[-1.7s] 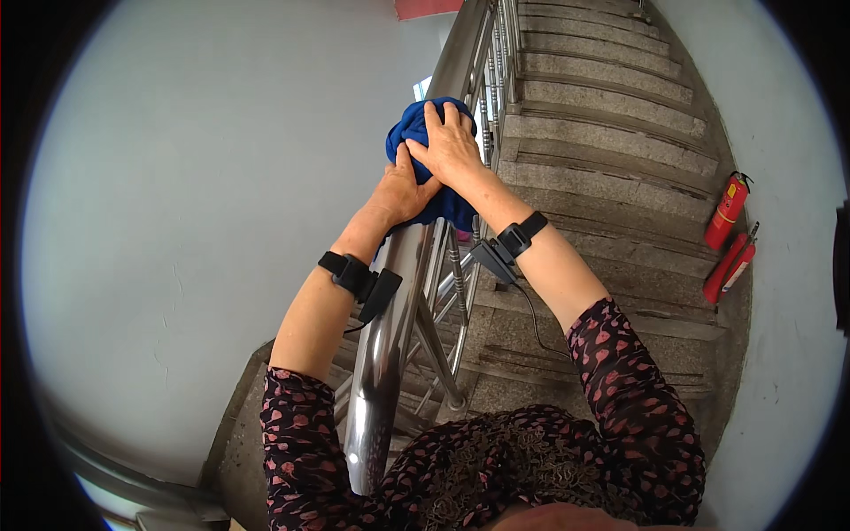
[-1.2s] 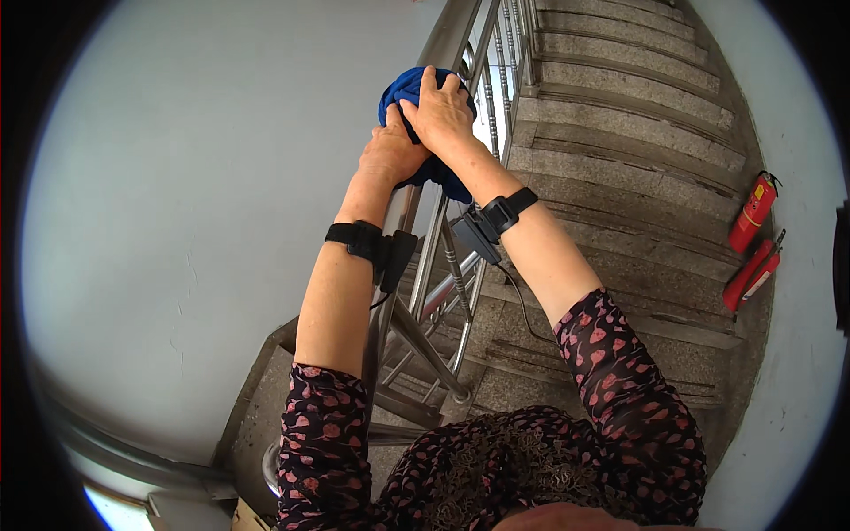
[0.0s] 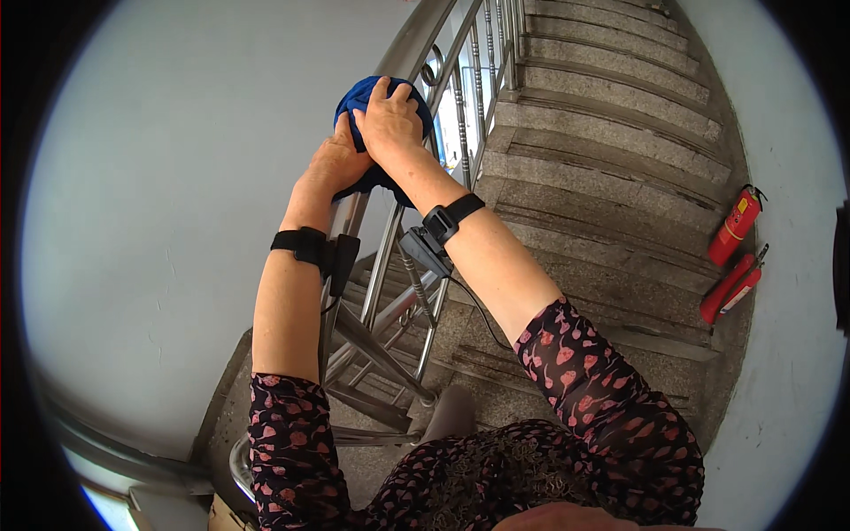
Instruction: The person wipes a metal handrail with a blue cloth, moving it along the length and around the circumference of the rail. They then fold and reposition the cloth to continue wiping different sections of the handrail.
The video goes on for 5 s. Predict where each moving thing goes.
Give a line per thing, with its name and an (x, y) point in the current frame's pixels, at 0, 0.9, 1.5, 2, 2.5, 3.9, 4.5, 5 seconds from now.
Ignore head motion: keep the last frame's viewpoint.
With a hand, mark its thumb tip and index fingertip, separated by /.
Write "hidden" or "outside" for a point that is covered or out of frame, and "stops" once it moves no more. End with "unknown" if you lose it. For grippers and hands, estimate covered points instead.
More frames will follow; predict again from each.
blue cloth: (361, 122) (362, 205) (361, 207) (386, 132) (409, 99) (389, 136) (393, 165) (424, 158)
left hand: (382, 148)/(341, 113) (377, 262)/(332, 207) (385, 276)/(340, 222) (402, 152)/(371, 126) (406, 91)/(383, 88) (387, 145)/(364, 113) (385, 195)/(361, 141) (402, 203)/(406, 147)
right hand: (355, 116)/(391, 79) (348, 198)/(344, 172) (362, 225)/(349, 194) (378, 121)/(375, 95) (393, 69)/(421, 35) (391, 120)/(425, 109) (407, 155)/(417, 152) (443, 163)/(439, 146)

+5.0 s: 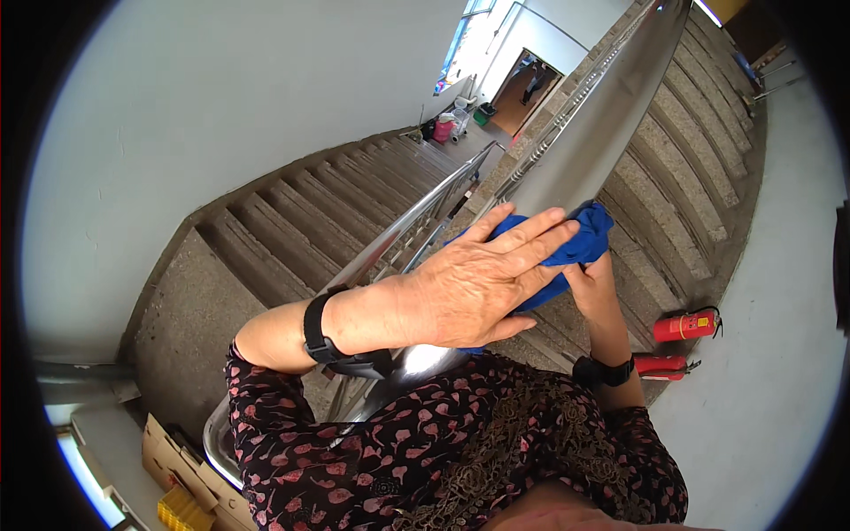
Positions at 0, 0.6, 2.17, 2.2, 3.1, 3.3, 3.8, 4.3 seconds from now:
blue cloth: (558, 252) (566, 218) (507, 179) (508, 180) (552, 142) (550, 157) (525, 175) (486, 220)
left hand: (526, 322)/(565, 259) (559, 228)/(581, 196) (504, 161)/(490, 154) (506, 165)/(491, 156) (559, 146)/(565, 116) (571, 168)/(580, 136) (516, 200)/(517, 181) (470, 234)/(467, 232)
right hand: (560, 250)/(562, 219) (593, 199)/(591, 173) (555, 174)/(547, 167) (557, 173)/(548, 167) (565, 177)/(563, 165) (576, 181)/(573, 172) (520, 208)/(531, 189) (496, 244)/(500, 229)

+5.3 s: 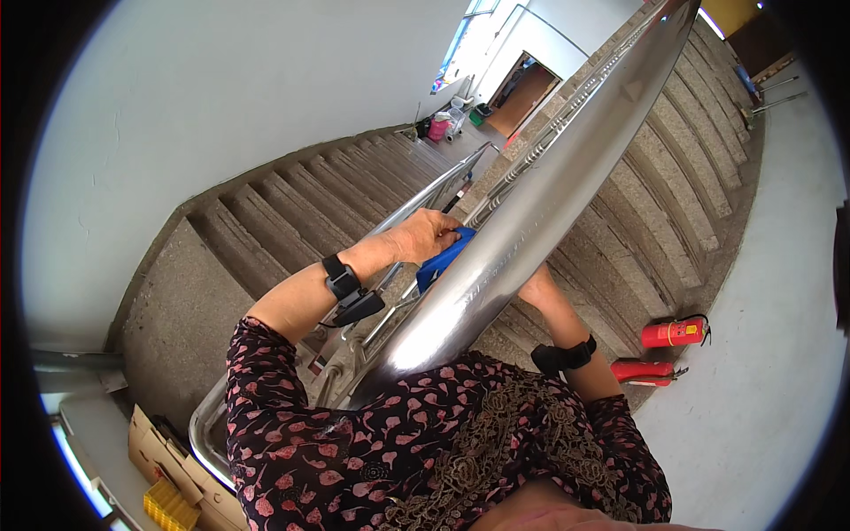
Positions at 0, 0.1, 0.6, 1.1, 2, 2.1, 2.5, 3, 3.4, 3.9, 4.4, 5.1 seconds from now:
blue cloth: (445, 258) (453, 245) (485, 204) hidden hidden hidden (526, 261) (618, 218) (605, 228) (570, 140) (558, 135) (556, 132)
left hand: (455, 241)/(459, 235) (462, 230)/(465, 224) (482, 214)/(486, 224) (462, 241)/(469, 237) (436, 265)/(442, 261) (437, 264)/(446, 258) (483, 213)/(493, 193) (565, 248)/(585, 177) (589, 173)/(592, 156) (575, 179)/(557, 77) (577, 173)/(529, 86) (579, 171)/(522, 91)
right hand: (502, 242)/(495, 236) (499, 238)/(497, 228) (495, 215)/(503, 196) (491, 211)/(492, 193) (462, 272)/(461, 260) (469, 280)/(465, 268) (529, 251)/(530, 235) (632, 218)/(656, 186) (673, 173)/(703, 146) (578, 95)/(600, 70) (582, 74)/(583, 72) (585, 74)/(582, 71)

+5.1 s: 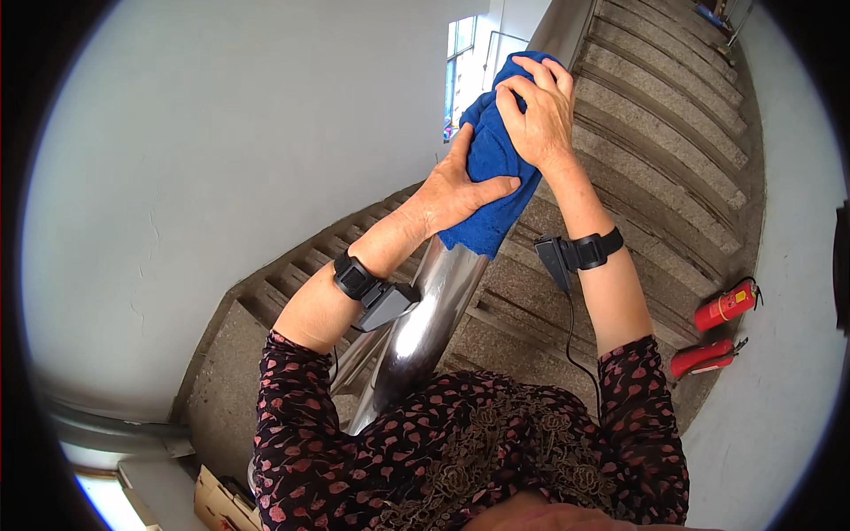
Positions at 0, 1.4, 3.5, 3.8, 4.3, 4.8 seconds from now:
blue cloth: (497, 157) (499, 157) (522, 118) (529, 122) stops
left hand: (520, 186)/(461, 130) (519, 186)/(465, 130) (544, 147)/(496, 64) (539, 148)/(515, 64) (541, 158)/(518, 66) unknown

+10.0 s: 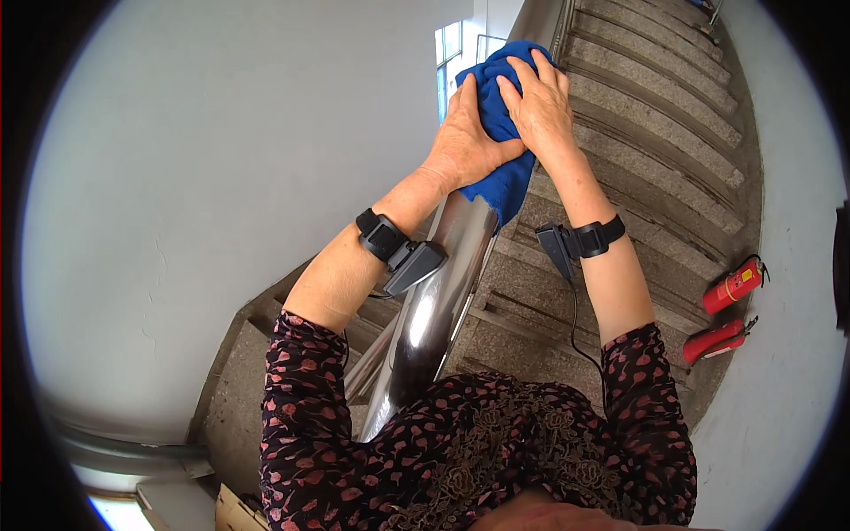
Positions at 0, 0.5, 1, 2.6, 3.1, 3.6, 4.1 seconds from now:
blue cloth: (501, 126) (499, 138) (499, 134) (501, 155) (494, 173) (493, 194) (482, 222)
left hand: (523, 149)/(463, 75) (519, 131)/(487, 96) (517, 126)/(494, 108) (506, 178)/(480, 90) (506, 194)/(474, 110) (499, 217)/(485, 132) (481, 246)/(482, 161)
right hand: (498, 82)/(510, 60) (490, 76)/(506, 53) (487, 72)/(507, 55) (519, 140)/(505, 138) (519, 167)/(505, 163) (514, 193)/(495, 186) (493, 219)/(470, 221)

